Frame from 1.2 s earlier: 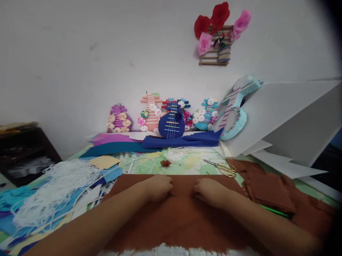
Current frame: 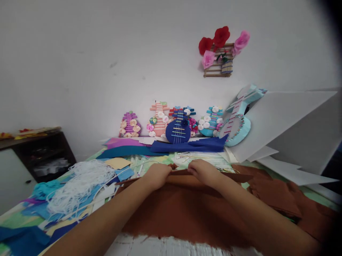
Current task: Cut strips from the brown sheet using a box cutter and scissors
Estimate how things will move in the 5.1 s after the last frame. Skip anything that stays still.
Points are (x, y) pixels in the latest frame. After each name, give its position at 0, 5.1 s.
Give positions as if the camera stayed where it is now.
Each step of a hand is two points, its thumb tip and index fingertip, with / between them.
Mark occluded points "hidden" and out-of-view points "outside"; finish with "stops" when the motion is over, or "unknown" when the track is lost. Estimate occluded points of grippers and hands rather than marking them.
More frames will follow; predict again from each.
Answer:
large brown sheet: (182, 210) outside
right hand: (189, 171)/(190, 173) outside

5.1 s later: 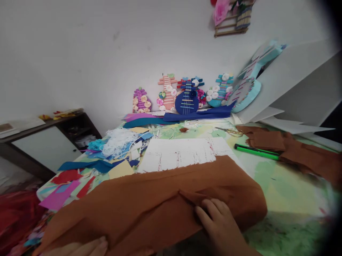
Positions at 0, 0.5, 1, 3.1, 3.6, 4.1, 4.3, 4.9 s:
large brown sheet: (158, 206) (175, 187) (191, 170) (189, 173) (197, 162) (196, 162) (195, 161) (201, 151)

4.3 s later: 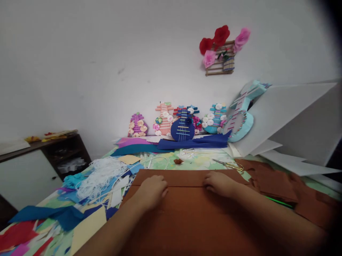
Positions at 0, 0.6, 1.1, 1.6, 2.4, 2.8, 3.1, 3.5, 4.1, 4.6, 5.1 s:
large brown sheet: (190, 212) (197, 196) (195, 191) (194, 201) stops
pale yellow rectangular card: (89, 228) (89, 228) (89, 228) (89, 228) (89, 228) (89, 228) (82, 229) (76, 231) outside (111, 240) (115, 231)
left hand: (165, 190)/(163, 195) (182, 229)/(185, 203) (184, 226)/(186, 202) (193, 249)/(200, 240) (127, 241)/(122, 217) (116, 234)/(111, 217) (86, 241)/(81, 234) (76, 245)/(74, 251) outside outside outside/(106, 248)
right hand: (210, 188)/(206, 189) (204, 154)/(203, 156) (196, 171)/(196, 173) (196, 174)/(195, 165) (179, 223)/(171, 196) outside/(130, 222) outside/(112, 229) outside/(109, 230) outside (132, 250)/(116, 240) (118, 246)/(122, 230)

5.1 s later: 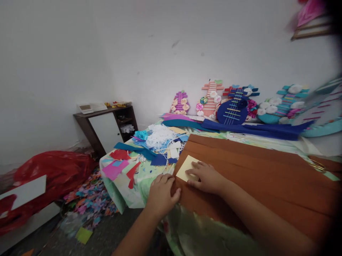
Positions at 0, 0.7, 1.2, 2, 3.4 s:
left hand: (177, 188)/(176, 180) (176, 188)/(177, 180) (176, 188)/(177, 180) (176, 188)/(176, 179) (179, 182)/(183, 173)

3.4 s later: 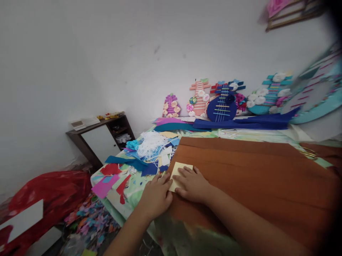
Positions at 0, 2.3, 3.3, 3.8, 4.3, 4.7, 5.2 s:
green box cutter: hidden hidden (198, 132) (183, 140) (194, 148) stops
left hand: (169, 191)/(173, 181) (182, 180)/(187, 173) (184, 184)/(189, 173) (186, 187)/(189, 173) (186, 186)/(188, 173) (186, 186)/(188, 173) (185, 184)/(185, 171)

